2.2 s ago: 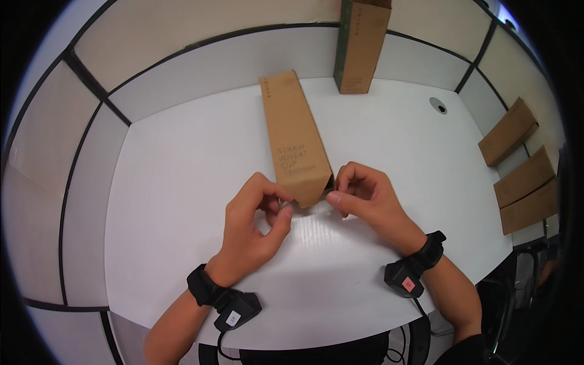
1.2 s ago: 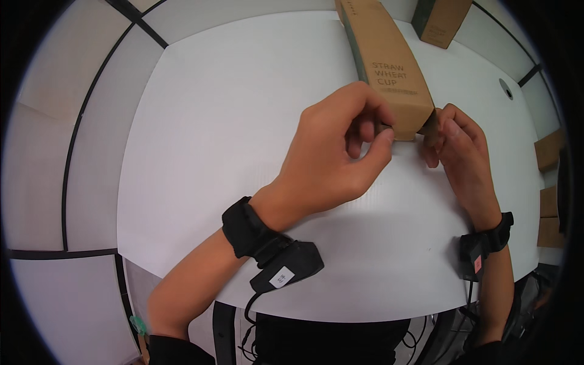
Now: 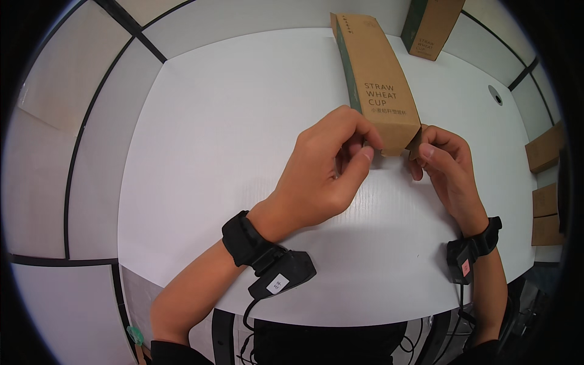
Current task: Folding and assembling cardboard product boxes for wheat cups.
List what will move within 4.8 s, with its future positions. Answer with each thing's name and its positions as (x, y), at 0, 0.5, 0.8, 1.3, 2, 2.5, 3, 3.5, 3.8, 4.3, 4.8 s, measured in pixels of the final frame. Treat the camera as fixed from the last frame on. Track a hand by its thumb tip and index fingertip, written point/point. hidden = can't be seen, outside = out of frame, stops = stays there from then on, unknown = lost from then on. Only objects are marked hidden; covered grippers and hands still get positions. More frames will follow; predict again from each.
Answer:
brown wheat cup box: (376, 79) (373, 79) (373, 78) (375, 78) (374, 78) (376, 80) (377, 80) (372, 78) (355, 70) (360, 80) (343, 86)
brown wheat cup box with open top: (432, 25) (432, 25) (432, 25) (432, 25) (432, 25) (432, 25) (432, 25) (432, 25) (432, 25) (479, 36) (466, 99)
left hand: (362, 152)/(370, 144) (367, 152)/(372, 146) (368, 155)/(372, 146) (370, 155)/(372, 148) (371, 157)/(371, 149) (356, 155)/(363, 150) (353, 155)/(362, 152) (344, 143)/(354, 143) (322, 145)/(328, 145) (328, 174)/(339, 162) (315, 149)/(325, 142)
right hand: (422, 145)/(421, 158) (423, 145)/(423, 158) (422, 144)/(423, 159) (421, 147)/(423, 160) (418, 147)/(421, 161) (419, 149)/(421, 161) (422, 151)/(425, 153) (422, 130)/(412, 135) (393, 80)/(388, 61) (430, 47)/(451, 51) (477, 127)/(481, 125)

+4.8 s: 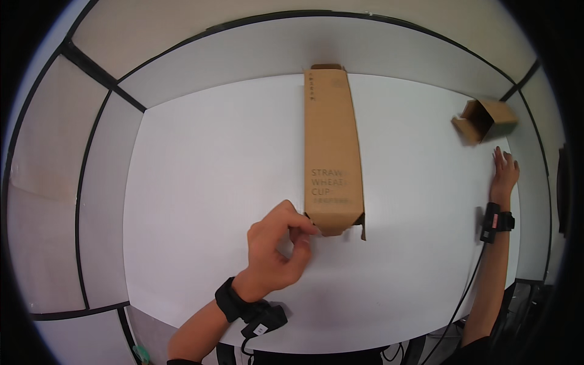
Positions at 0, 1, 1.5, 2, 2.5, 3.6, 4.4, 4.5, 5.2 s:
brown wheat cup box: (332, 146) (330, 141) (331, 138) (328, 139) (333, 139) (340, 147) (348, 151) (350, 153) (335, 157)
brown wheat cup box with open top: (488, 120) (497, 126) (507, 132) (536, 174) (552, 208) hidden hidden hidden hidden
left hand: (295, 232)/(304, 229) (301, 226)/(306, 226) (301, 220)/(307, 223) (300, 222)/(304, 221) (302, 226)/(306, 224) (311, 225)/(313, 223) (320, 222)/(329, 188) (326, 227)/(334, 190) (317, 254)/(344, 215)
right hand: (498, 155)/(503, 151) (478, 131)/(485, 123) (504, 152)/(506, 155) unknown

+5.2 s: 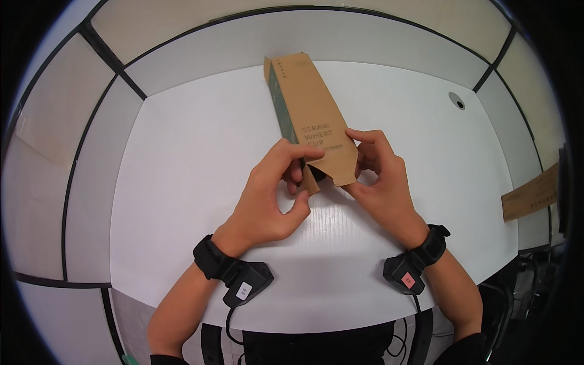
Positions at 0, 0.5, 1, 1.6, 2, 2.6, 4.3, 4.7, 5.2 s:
left hand: (299, 191)/(319, 153) (307, 176)/(300, 139) (308, 183)/(304, 149) (288, 194)/(315, 162) (301, 186)/(314, 163) (313, 182)/(308, 156) (310, 175)/(312, 160) (315, 183)/(312, 156) (313, 185)/(312, 154)
right hand: (337, 175)/(348, 131) (344, 186)/(338, 139) (334, 186)/(342, 144) (343, 175)/(355, 144) (340, 182)/(351, 145) (325, 183)/(343, 145) (346, 168)/(353, 150) (339, 178)/(348, 144) (344, 180)/(350, 148)

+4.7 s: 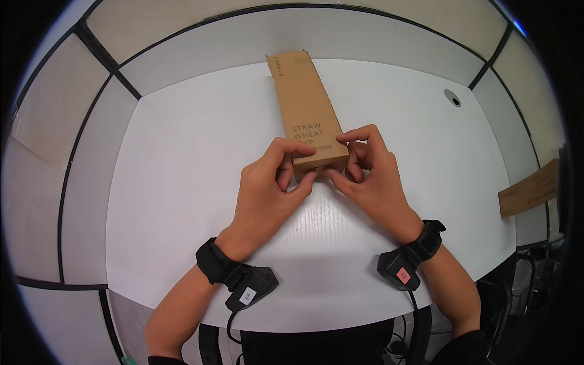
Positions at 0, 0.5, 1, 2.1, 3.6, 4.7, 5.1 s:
brown wheat cup box: (306, 109) (307, 108) (305, 108) (307, 109) (308, 107) (326, 110) (322, 110)
left hand: (309, 174)/(306, 149) (308, 177)/(306, 146) (316, 183)/(307, 148) (305, 171)/(306, 161) (303, 167)/(304, 151) (307, 169)/(298, 138) (306, 176)/(291, 136)
right hand: (332, 170)/(339, 138) (337, 172)/(342, 140) (341, 177)/(341, 139) (341, 166)/(346, 149) (340, 164)/(347, 146) (342, 166)/(352, 150) (336, 177)/(344, 144)

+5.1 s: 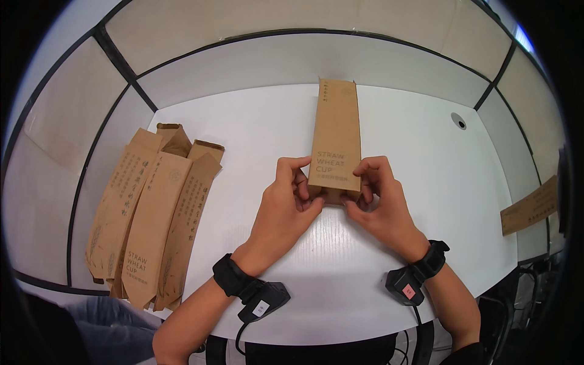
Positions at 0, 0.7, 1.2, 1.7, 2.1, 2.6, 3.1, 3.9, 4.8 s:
brown wheat cup box: (336, 136) (333, 137) (332, 137) (335, 139) (335, 140) (332, 140) (331, 138) (335, 142) (348, 179)
left hand: (319, 198)/(306, 159) (318, 204)/(306, 163) (319, 204)/(306, 164) (316, 195)/(308, 166) (323, 187)/(309, 166) (324, 197)/(305, 163) (316, 200)/(307, 155) (322, 200)/(307, 165) (331, 176)/(318, 151)
right hand: (347, 200)/(356, 169) (350, 202)/(357, 169) (350, 204)/(354, 172) (355, 197)/(358, 172) (349, 191)/(353, 167) (348, 192)/(346, 165) (354, 201)/(345, 160) (345, 201)/(348, 162) (358, 177)/(369, 156)

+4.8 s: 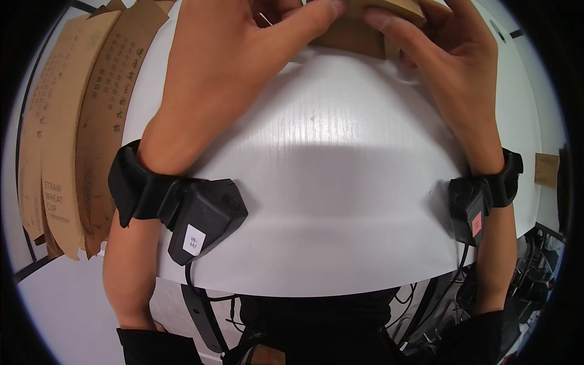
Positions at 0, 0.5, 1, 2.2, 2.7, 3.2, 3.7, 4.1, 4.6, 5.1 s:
brown wheat cup box: (360, 18) (359, 18) outside outside hidden hidden hidden hidden hidden hidden
flattened brown cardboard box: (109, 109) (109, 109) (109, 109) (109, 109) (109, 109) (109, 109) (109, 109) (109, 109) (129, 116) (312, 44)
left hand: (329, 6)/outside (322, 5)/outside (315, 21)/outside unknown
right hand: (378, 19)/outside (379, 19)/outside (379, 40)/(383, 6) (371, 92)/(377, 22) (376, 39)/(384, 9) (466, 39)/(490, 33) (518, 111)/(533, 134) (514, 94)/(524, 99) (509, 84)/(517, 87) (344, 25)/(326, 9)

